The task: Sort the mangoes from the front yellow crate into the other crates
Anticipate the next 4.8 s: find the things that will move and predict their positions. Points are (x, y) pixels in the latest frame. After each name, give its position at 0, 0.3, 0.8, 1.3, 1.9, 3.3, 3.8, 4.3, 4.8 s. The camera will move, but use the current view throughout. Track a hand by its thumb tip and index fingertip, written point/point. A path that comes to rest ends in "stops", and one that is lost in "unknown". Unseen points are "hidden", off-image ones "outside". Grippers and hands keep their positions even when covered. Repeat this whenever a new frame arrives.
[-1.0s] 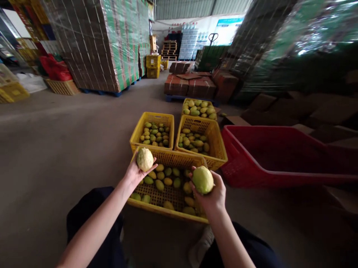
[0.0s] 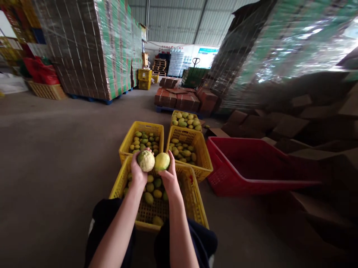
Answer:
smooth yellow-green mango: (162, 162) (152, 160) (153, 169) (171, 177) (185, 188) (175, 191) (171, 175) (177, 173) (171, 183)
bumpy pale and green mango: (146, 161) (134, 157) (133, 162) (136, 176) (155, 177) (154, 185) (152, 168) (153, 169) (152, 178)
left hand: (139, 151)/(145, 148) (127, 150)/(135, 145) (126, 155)/(133, 150) (128, 163)/(135, 161) (150, 163)/(156, 165) (153, 166)/(162, 173) (146, 161)/(152, 161) (148, 161)/(157, 156) (144, 159)/(156, 159)
right hand: (161, 170)/(170, 150) (143, 172)/(161, 149) (144, 173)/(149, 167) (186, 168)/(166, 170) (194, 176)/(181, 178) (181, 175)/(172, 182) (179, 169)/(166, 173) (184, 166)/(174, 167) (180, 170)/(171, 170)

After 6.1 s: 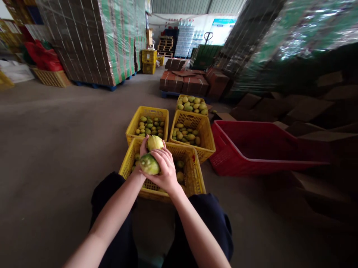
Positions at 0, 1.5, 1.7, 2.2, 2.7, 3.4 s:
smooth yellow-green mango: (155, 144) (153, 147) (151, 147) (150, 147) (159, 152) (156, 144)
bumpy pale and green mango: (149, 164) hidden (165, 154) (164, 154) (177, 156) (180, 148)
left hand: (148, 136)/(157, 139) (148, 139)/(154, 135) (145, 143)/(150, 138) (145, 142)/(149, 138) (152, 135)/(157, 139) (152, 136)/(156, 135)

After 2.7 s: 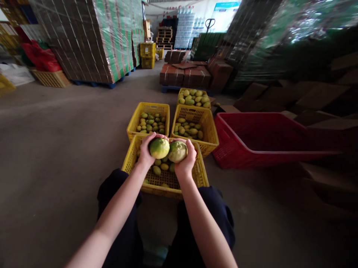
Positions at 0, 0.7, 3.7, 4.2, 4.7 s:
smooth yellow-green mango: (159, 148) (156, 140) hidden hidden hidden
bumpy pale and green mango: (177, 151) (181, 143) hidden hidden hidden
left hand: (152, 131)/(156, 135) (152, 132)/(156, 131) (122, 186)/(124, 180) (146, 166)/(146, 166) (145, 176)/(146, 171)
right hand: (189, 140)/(176, 141) (187, 137)/(182, 135) (185, 164)/(183, 165) unknown

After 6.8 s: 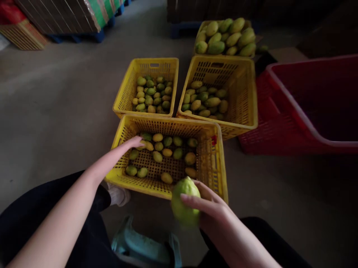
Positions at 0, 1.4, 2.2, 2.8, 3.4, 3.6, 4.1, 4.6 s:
green mango: (186, 202) (170, 206) (168, 178) (164, 167) (162, 165) (165, 172) (150, 194) (147, 193)
yellow mango: hidden (81, 243) (125, 180) (135, 158) (121, 149) (115, 159) (76, 216) (94, 190)
left hand: (147, 146)/(147, 143) (116, 169)/(144, 185) (126, 143)/(135, 149) (130, 140)/(135, 141) (116, 133)/(133, 125) (115, 134)/(125, 127) (92, 151)/(106, 157) (99, 143)/(102, 145)
right hand: (181, 190)/(181, 181) (166, 184)/(166, 171) (176, 154)/(164, 158) (171, 153)/(172, 153) (170, 152)/(163, 150) (174, 150)/(159, 149) (161, 176)/(140, 171) (156, 173)/(137, 169)

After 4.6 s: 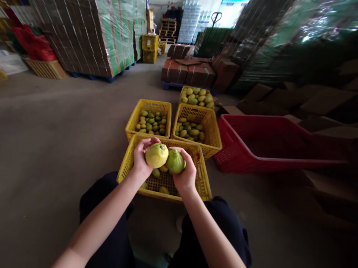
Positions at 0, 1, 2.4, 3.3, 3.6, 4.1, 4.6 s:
yellow mango: (157, 155) (156, 152) (154, 144) (154, 144) (155, 142) (162, 160) hidden
left hand: (150, 139)/(155, 139) (151, 143)/(153, 144) (149, 138)/(156, 137) (150, 141)/(160, 138) (148, 134)/(158, 132) (156, 138)/(155, 148) unknown
right hand: (181, 150)/(171, 150) (173, 151)/(172, 151) (180, 146)/(180, 148) (175, 149)/(170, 149) (187, 144)/(181, 141) (191, 153)/(178, 151) (185, 164)/(174, 157)

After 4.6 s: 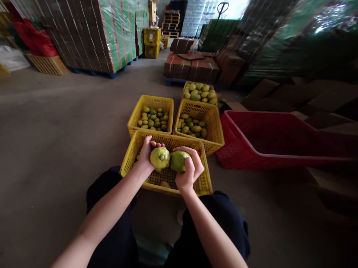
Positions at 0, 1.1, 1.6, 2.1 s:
green mango: (180, 161) (181, 146) (180, 145) (158, 162)
yellow mango: hidden (159, 137) (156, 140) (130, 135)
right hand: (187, 156)/(176, 150) (187, 138)/(185, 132) (185, 138)/(181, 133) (164, 155)/(160, 153)

